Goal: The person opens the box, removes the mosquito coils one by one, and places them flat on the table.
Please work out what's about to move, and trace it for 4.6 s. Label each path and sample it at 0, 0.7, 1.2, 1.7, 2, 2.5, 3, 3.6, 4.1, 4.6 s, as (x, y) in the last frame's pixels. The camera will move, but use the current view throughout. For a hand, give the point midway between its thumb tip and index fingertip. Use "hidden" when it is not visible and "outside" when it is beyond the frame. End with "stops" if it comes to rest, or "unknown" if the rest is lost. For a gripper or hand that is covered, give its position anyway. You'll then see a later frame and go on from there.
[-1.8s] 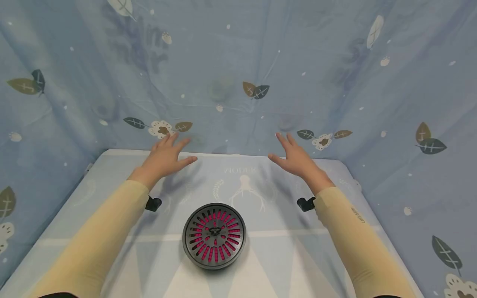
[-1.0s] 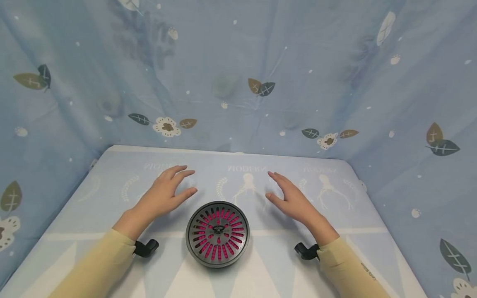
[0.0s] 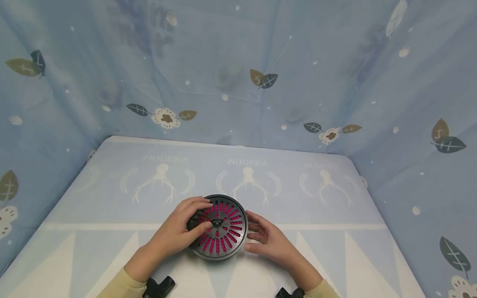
black slotted round lid: (217, 226) (218, 226) (219, 226) (215, 221) (195, 205) (172, 187) (173, 180) stops
left hand: (209, 216) (217, 223) (217, 224) (210, 215) (189, 200) (166, 182) (168, 175) stops

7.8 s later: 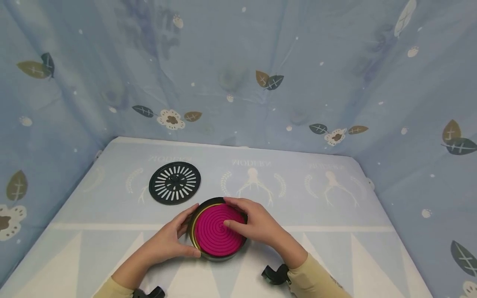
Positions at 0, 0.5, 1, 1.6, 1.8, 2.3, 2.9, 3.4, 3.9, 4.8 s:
pink spiral mosquito coil: (221, 230) (220, 231) (220, 231) (221, 230) (221, 231) (221, 230) (222, 230) (226, 220) (239, 199) (254, 179)
right hand: (222, 212) (220, 216) (224, 209) (229, 207) (230, 208) (232, 213) (233, 213) (239, 205) (254, 190) (268, 174)

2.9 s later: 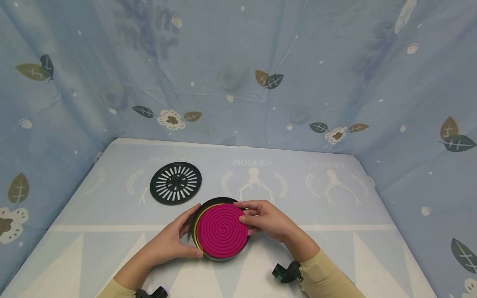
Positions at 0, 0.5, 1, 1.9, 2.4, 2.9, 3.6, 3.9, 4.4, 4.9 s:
pink spiral mosquito coil: (223, 230) (227, 220) (240, 198) (255, 178) (258, 168) stops
right hand: (234, 213) (240, 205) (254, 190) (269, 174) (270, 165) (271, 161) (269, 161) (271, 161) (275, 162) (277, 161)

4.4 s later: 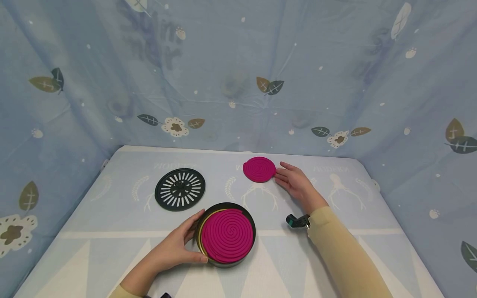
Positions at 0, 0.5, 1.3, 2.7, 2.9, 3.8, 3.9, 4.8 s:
right hand: (278, 166) (280, 166) (279, 167) (261, 179) (254, 185) (234, 201) (233, 202) (228, 208)

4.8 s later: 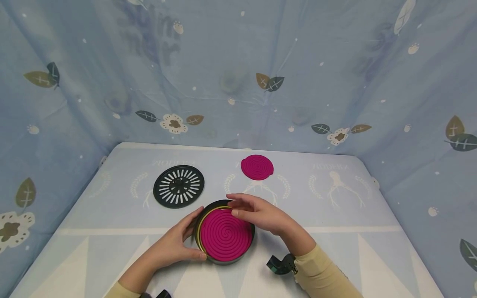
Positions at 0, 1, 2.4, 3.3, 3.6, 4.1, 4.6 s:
pink spiral mosquito coil: (226, 234) (226, 234) (227, 233) (233, 217) (237, 212) (249, 203) (264, 192)
right hand: (227, 206) (231, 202) (236, 217) (246, 203) (250, 200) (262, 193) (277, 184)

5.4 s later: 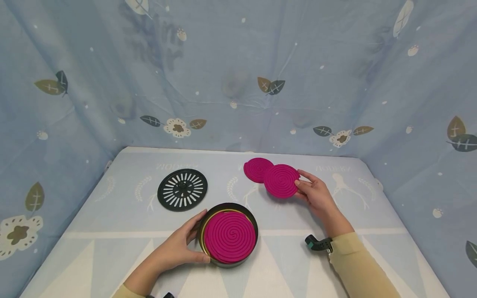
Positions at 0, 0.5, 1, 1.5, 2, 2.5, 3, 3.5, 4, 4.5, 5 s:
pink spiral mosquito coil: (282, 181) (290, 173) stops
right hand: (295, 177) (304, 170) (307, 167) (308, 168) (307, 168) (310, 169) (312, 170) (308, 170) (292, 174) (276, 183) (262, 190)

